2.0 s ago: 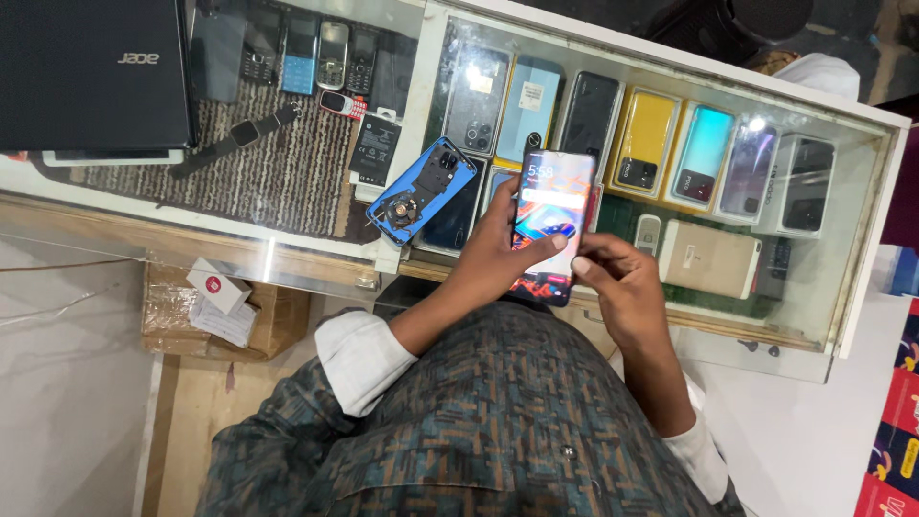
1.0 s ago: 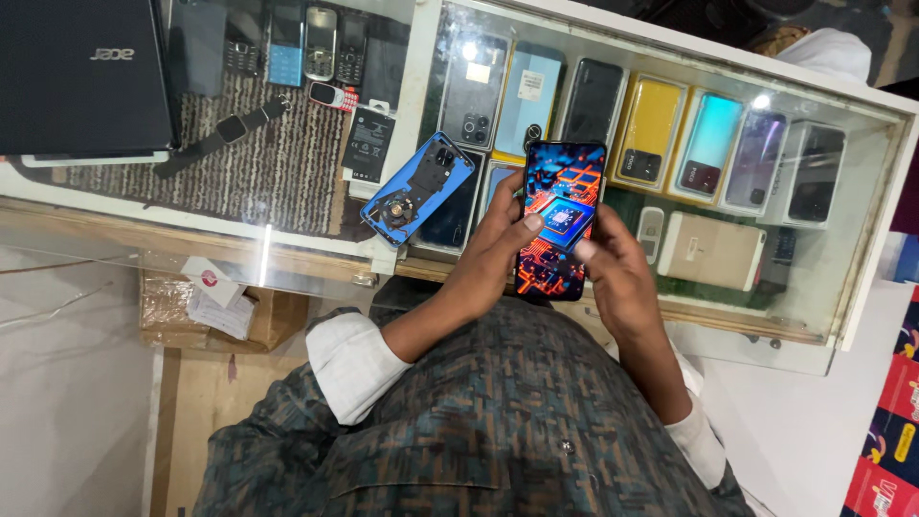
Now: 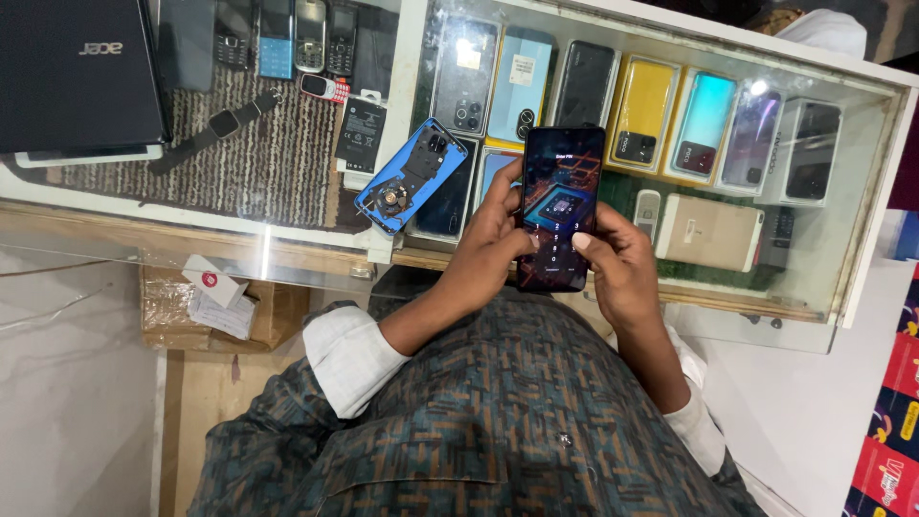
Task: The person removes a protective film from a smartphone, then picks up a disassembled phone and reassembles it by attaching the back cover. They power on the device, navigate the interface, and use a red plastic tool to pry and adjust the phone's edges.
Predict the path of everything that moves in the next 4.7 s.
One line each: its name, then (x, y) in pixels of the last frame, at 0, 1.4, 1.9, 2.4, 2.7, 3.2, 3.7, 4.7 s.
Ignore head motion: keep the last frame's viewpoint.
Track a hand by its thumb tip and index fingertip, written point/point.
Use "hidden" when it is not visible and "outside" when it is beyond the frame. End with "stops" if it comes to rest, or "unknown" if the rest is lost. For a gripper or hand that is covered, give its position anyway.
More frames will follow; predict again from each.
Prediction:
black touchscreen smartphone: (559, 210) (560, 208) (559, 209) (556, 209) (556, 206) (545, 187) (546, 193) (549, 205)
left hand: (533, 240)/(534, 156) (523, 231)/(532, 156) (520, 227)/(527, 156) (519, 228)/(524, 161) (518, 228)/(520, 157) (519, 217)/(509, 141) (520, 220)/(512, 145) (518, 232)/(515, 153)
right hand: (579, 241)/(568, 207) (581, 232)/(571, 203) (628, 222)/(592, 199) (589, 242)/(584, 204) (571, 256)/(584, 190) (536, 258)/(579, 174) (577, 233)/(570, 201) (591, 227)/(578, 205)

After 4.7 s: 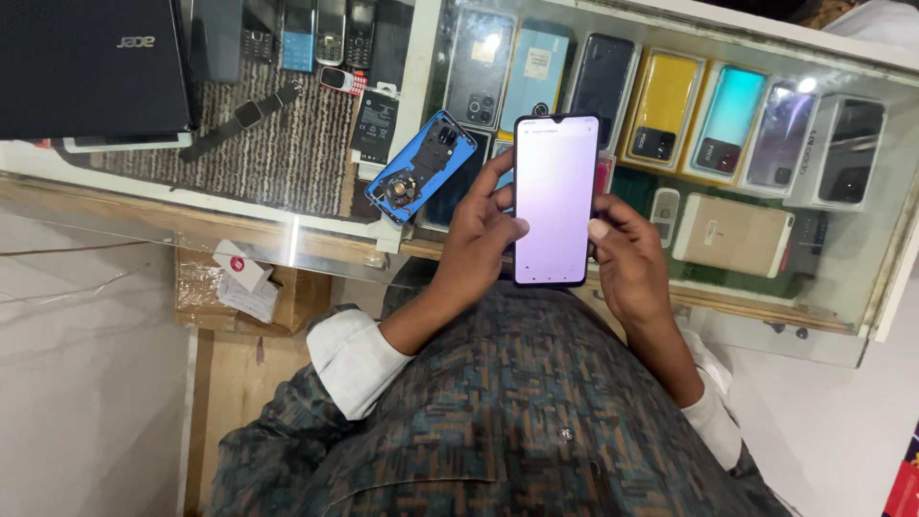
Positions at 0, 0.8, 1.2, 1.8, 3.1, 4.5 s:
black touchscreen smartphone: (554, 200) (541, 197) (537, 222) (543, 231) (560, 216) (554, 217)
left hand: (520, 225)/(520, 146) (511, 239)/(498, 150) (512, 262)/(493, 180) (517, 267)/(502, 188) (536, 237)/(524, 174) (541, 265)/(512, 169)
right hand: (597, 223)/(586, 200) (589, 239)/(576, 197) (569, 272)/(553, 212) (582, 255)/(552, 211) (568, 216)/(559, 185) (572, 243)/(560, 176)

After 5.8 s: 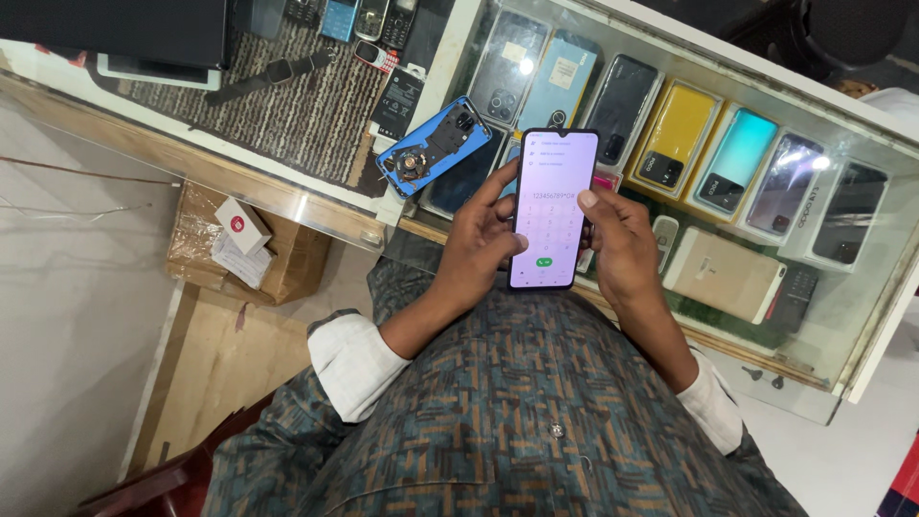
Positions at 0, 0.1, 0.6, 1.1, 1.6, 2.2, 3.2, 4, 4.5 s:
black touchscreen smartphone: (553, 208) (552, 209) (544, 202) (546, 203) (547, 204) (548, 205) (535, 192) (532, 184) (530, 185)
left hand: (520, 245)/(521, 159) (518, 246)/(519, 159) (523, 243)/(514, 153) (517, 243)/(517, 150) (515, 242)/(517, 152) (515, 241)/(519, 153) (502, 231)/(497, 142) stops
right hand: (589, 196)/(564, 199) (588, 195)/(563, 200) (572, 230)/(558, 184) (552, 241)/(555, 187) (572, 239)/(555, 197) (570, 241)/(561, 184) (552, 254)/(547, 188) (556, 250)/(548, 186) (556, 247)/(546, 186)

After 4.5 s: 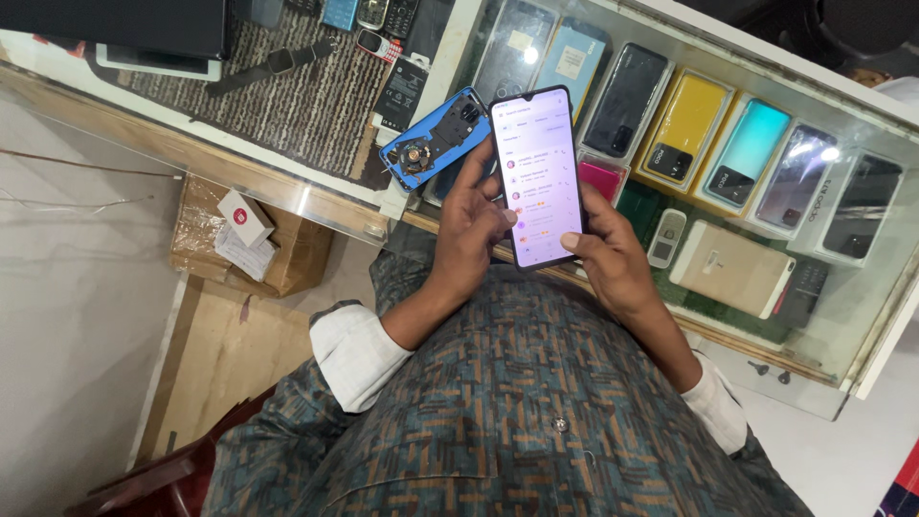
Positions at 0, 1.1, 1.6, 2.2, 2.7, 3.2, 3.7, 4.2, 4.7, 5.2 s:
black touchscreen smartphone: (537, 178) (535, 180) (537, 175) (534, 177) (531, 179) (534, 185) (535, 188) (529, 211) (532, 218) (535, 220)
left hand: (508, 218)/(497, 132) (504, 215)/(496, 135) (505, 212)/(495, 131) (504, 211)/(494, 130) (500, 211)/(488, 133) (500, 214)/(495, 138) (505, 214)/(499, 138) (557, 251)/(510, 147) (563, 264)/(516, 150) (566, 269)/(516, 150)
right hand: (563, 242)/(552, 179) (561, 248)/(555, 183) (567, 234)/(553, 184) (557, 246)/(550, 182) (537, 253)/(558, 171) (540, 265)/(542, 217) (600, 216)/(590, 188) (578, 219)/(568, 211) (577, 219)/(571, 220) (578, 220)/(575, 223)

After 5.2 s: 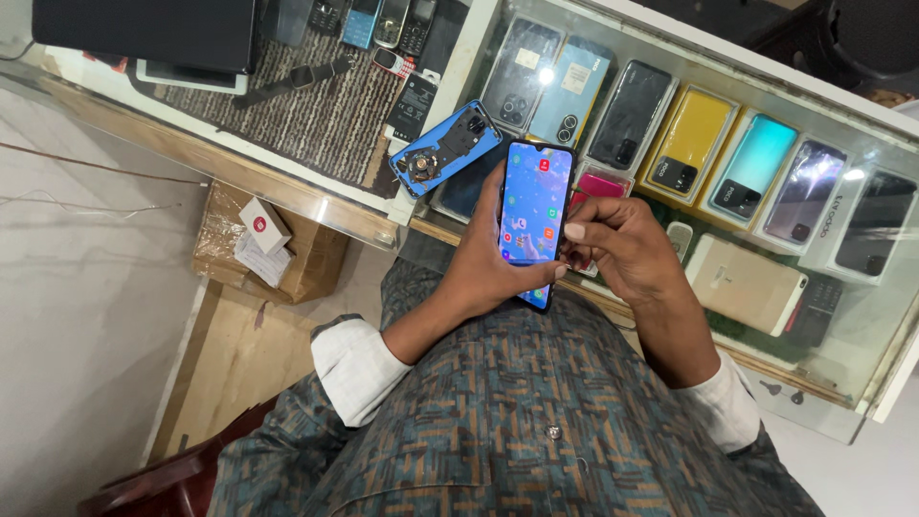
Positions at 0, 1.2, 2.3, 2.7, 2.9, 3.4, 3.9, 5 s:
black touchscreen smartphone: (533, 224) (537, 222) (546, 217) (540, 213) (544, 212) (556, 208) (558, 213) (494, 273)
left hand: (562, 272)/(516, 156) (567, 269)/(512, 153) (524, 225)/(516, 158) (516, 212)/(509, 155) (518, 209)/(514, 154) (523, 210)/(541, 184) (523, 216)/(540, 191) (458, 278)/(468, 246)
right hand: (578, 227)/(574, 229) (581, 222)/(576, 224) (556, 184)/(543, 185) (587, 204)/(564, 199) (580, 217)/(567, 206) (590, 212)/(578, 205) (592, 220)/(585, 211) (533, 281)/(533, 270)

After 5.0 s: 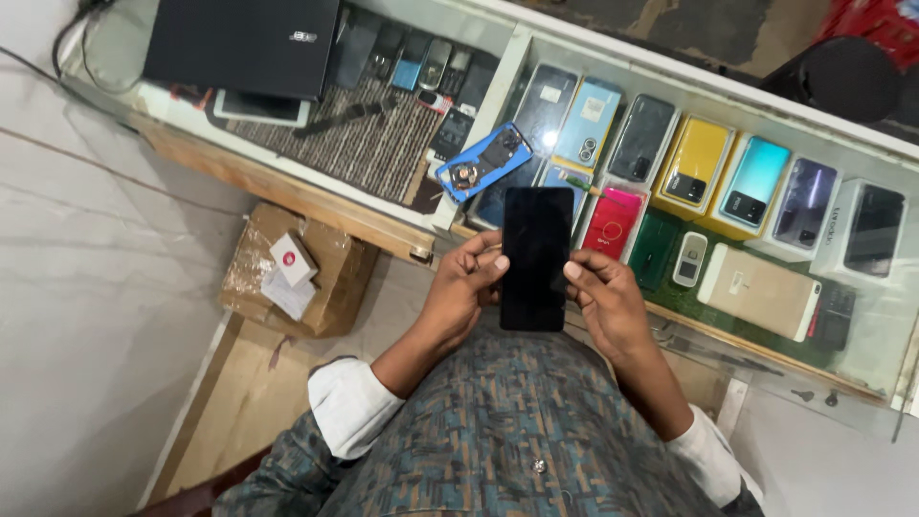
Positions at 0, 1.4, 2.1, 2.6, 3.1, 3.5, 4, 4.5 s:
black touchscreen smartphone: (536, 258) (554, 259) (596, 217) (596, 205) (592, 214) (611, 199) (608, 199) (620, 178)
left hand: (504, 259)/(512, 235) (525, 248)/(534, 228) (570, 207)/(579, 189) (574, 194)/(581, 175) (567, 204)/(574, 184) (586, 212)/(590, 174) (580, 200)/(587, 178) (634, 179)/(616, 139)
right hand: (571, 267)/(569, 257) (571, 274)/(569, 267) (611, 234)/(605, 229) (611, 222)/(608, 217) (609, 229)/(605, 225) (628, 215)/(628, 212) (625, 212)/(621, 207) (629, 196)/(637, 189)

